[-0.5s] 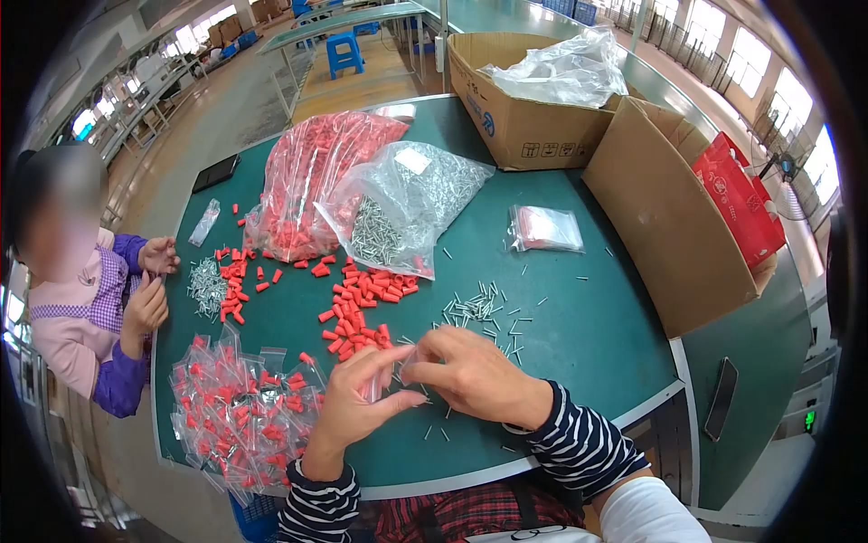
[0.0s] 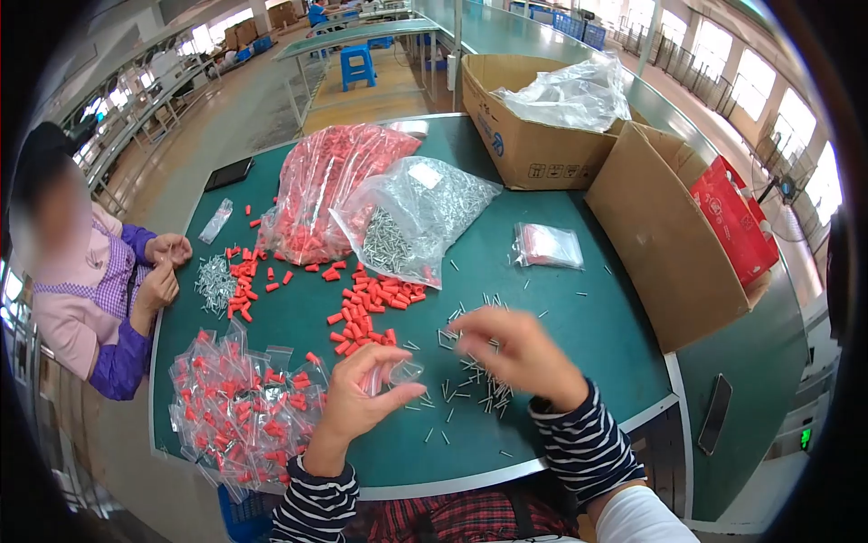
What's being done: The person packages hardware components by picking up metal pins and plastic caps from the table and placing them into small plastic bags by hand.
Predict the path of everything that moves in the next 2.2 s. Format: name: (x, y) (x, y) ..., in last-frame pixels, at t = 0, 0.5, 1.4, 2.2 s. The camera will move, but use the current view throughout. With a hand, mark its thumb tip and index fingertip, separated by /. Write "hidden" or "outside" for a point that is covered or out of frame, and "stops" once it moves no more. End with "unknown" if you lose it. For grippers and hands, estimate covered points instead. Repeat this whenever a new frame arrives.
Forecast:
right hand: (466, 346)/(456, 336) (488, 316)/(492, 308) (462, 329)/(459, 323) (436, 356)/(431, 342)

